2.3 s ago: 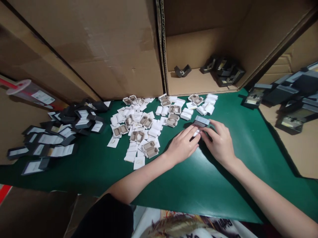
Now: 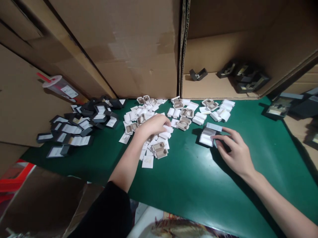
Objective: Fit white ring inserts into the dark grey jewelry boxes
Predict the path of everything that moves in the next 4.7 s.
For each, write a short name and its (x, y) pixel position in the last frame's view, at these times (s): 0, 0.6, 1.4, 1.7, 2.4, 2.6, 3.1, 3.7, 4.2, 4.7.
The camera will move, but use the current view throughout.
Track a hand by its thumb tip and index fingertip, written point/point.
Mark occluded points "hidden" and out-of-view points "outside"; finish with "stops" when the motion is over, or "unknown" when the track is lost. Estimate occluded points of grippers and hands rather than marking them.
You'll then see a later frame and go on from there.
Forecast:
dark grey jewelry box: (209, 135) (209, 135) (211, 135) (211, 135) (216, 143) (216, 143) (217, 146) (217, 146) (218, 146) (220, 149)
white ring insert: (206, 139) (206, 139) (206, 140) (209, 142) (215, 147) (215, 147) (217, 150) (217, 150) (218, 150) (220, 154)
flat white lid pad: hidden hidden (194, 131) (210, 142) (217, 136) (214, 137) (214, 139) (214, 139) (215, 138) (216, 143)
left hand: (166, 129)/(170, 129) (169, 121)/(174, 115) (192, 132)/(196, 133) (215, 148)/(213, 134) (216, 157)/(217, 127) (216, 157)/(216, 127) (218, 161)/(217, 129) (215, 153)/(210, 143) (215, 151)/(211, 142) (220, 156)/(212, 139)
right hand: (217, 142)/(212, 138) (217, 142)/(213, 139) (225, 145)/(224, 140) (215, 148)/(217, 140) (223, 138)/(225, 136) (222, 140)/(221, 138) (219, 140)/(220, 135) (215, 141)/(218, 134) (215, 140)/(221, 136) (217, 139)/(220, 139)

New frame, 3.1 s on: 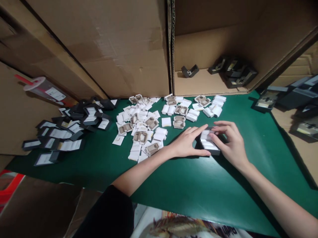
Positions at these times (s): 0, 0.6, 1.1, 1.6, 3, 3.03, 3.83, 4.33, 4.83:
dark grey jewelry box: (209, 141) (209, 142) (210, 142) (212, 144) (139, 159) (133, 160) (86, 140) stops
white ring insert: (210, 145) (209, 146) (210, 145) (213, 149) (145, 166) (138, 166) (90, 144) stops
flat white lid pad: (207, 136) (206, 135) (207, 134) (208, 139) (141, 159) (135, 158) (86, 138) stops
left hand: (211, 156)/(209, 125) (208, 149)/(203, 139) (208, 147)/(205, 138) (213, 151)/(205, 135) (134, 156)/(135, 152) (127, 156)/(128, 152) (105, 157)/(102, 149) (147, 141)/(145, 126) (140, 136)/(141, 129)
right hand: (211, 135)/(212, 131) (208, 137)/(211, 130) (208, 136)/(213, 131) (210, 135)/(212, 135) (213, 144)/(210, 142) (213, 144)/(210, 142) (210, 148)/(206, 146) unknown

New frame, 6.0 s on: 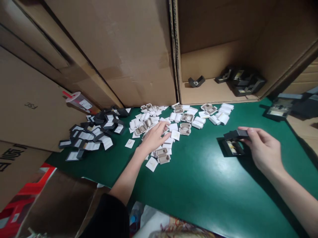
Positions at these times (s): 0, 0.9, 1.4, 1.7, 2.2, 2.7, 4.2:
dark grey jewelry box: (236, 143) (222, 141) (218, 139) (219, 138) (219, 139) (218, 138) (220, 137)
white ring insert: hidden (174, 129) (201, 144) (196, 135) stops
thin white liner card: hidden hidden hidden hidden hidden (171, 131) (211, 139)
flat white lid pad: (173, 128) (173, 128) (173, 128) (174, 129) (175, 131) (176, 134) hidden
left hand: (170, 135)/(171, 127) (180, 130)/(181, 128) (205, 156)/(200, 151) (188, 137)/(190, 135) (173, 135)/(176, 129) (173, 132)/(177, 132) (209, 141)/(205, 139)
right hand: (249, 129)/(241, 129) (233, 135)/(228, 134) (235, 137)/(233, 135) (238, 136)/(235, 136) (236, 136)/(233, 137) (237, 137)/(234, 137) (224, 148)/(223, 141)

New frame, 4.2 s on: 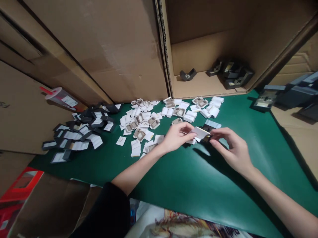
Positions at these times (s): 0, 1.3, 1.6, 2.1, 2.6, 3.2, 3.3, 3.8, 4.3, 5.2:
thin white liner card: (200, 133) (210, 134) (208, 134) (207, 134) (206, 132) (207, 130) (207, 131) (207, 130) stops
left hand: (199, 135)/(195, 133) (209, 145)/(212, 144) (209, 146)/(213, 144) (210, 147)/(209, 144) (208, 146)/(207, 143) (207, 146)/(206, 142) (207, 146)/(206, 142) (208, 147)/(206, 141) (206, 145)/(206, 140) (198, 137)/(202, 130)
right hand: (213, 141)/(212, 134) (216, 133)/(219, 133) (216, 136)/(216, 137) (212, 141)/(213, 145) (210, 141)/(208, 139) (212, 140)/(210, 133) (212, 140)/(210, 132) (211, 140)/(208, 134) stops

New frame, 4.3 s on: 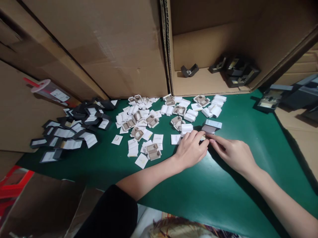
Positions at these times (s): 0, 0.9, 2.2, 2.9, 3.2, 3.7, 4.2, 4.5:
dark grey jewelry box: (211, 130) (211, 131) (211, 132) (211, 131) (212, 131) (211, 131) (206, 135) (206, 135)
flat white lid pad: (175, 139) hidden (177, 140) (177, 139) (177, 139) (179, 141) (203, 143) (211, 138)
left hand: (207, 146)/(206, 141) (199, 138)/(203, 131) (175, 144)/(178, 136) (176, 144)/(178, 136) (176, 144)/(178, 136) (180, 145)/(179, 139) (204, 147)/(205, 145) (204, 134)/(203, 133)
right hand: (212, 142)/(208, 136) (214, 141)/(210, 136) (214, 141)/(210, 137) (214, 141)/(210, 137) (214, 141)/(210, 137) (213, 142)/(209, 138) (210, 149)/(206, 146) (214, 141)/(213, 145)

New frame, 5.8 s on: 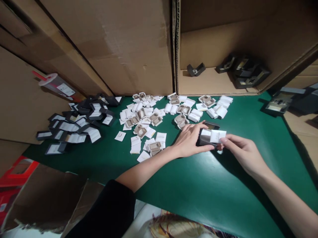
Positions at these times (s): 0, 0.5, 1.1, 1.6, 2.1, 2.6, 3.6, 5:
dark grey jewelry box: (207, 135) (211, 136) (211, 139) (211, 140) (211, 141) (210, 144) (212, 149) (223, 136)
thin white liner card: (206, 134) (208, 137) (210, 140) (210, 141) (210, 144) (207, 146) (210, 151) (219, 136)
flat white lid pad: (218, 136) (218, 136) (225, 134) (222, 134) (218, 137) (211, 139) (214, 144) (224, 132)
left hand: (215, 150)/(210, 128) (215, 152)/(210, 134) (217, 155)/(211, 135) (217, 157)/(211, 137) (218, 159)/(207, 141) (215, 162)/(207, 148) (217, 167)/(212, 144) (196, 138)/(199, 131)
right hand: (221, 140)/(220, 147) (221, 140)/(220, 146) (225, 141)/(231, 133) (228, 138)/(226, 131) (226, 140)/(223, 137) (220, 141)/(219, 139) (214, 143)/(215, 135) (225, 135)/(228, 128)

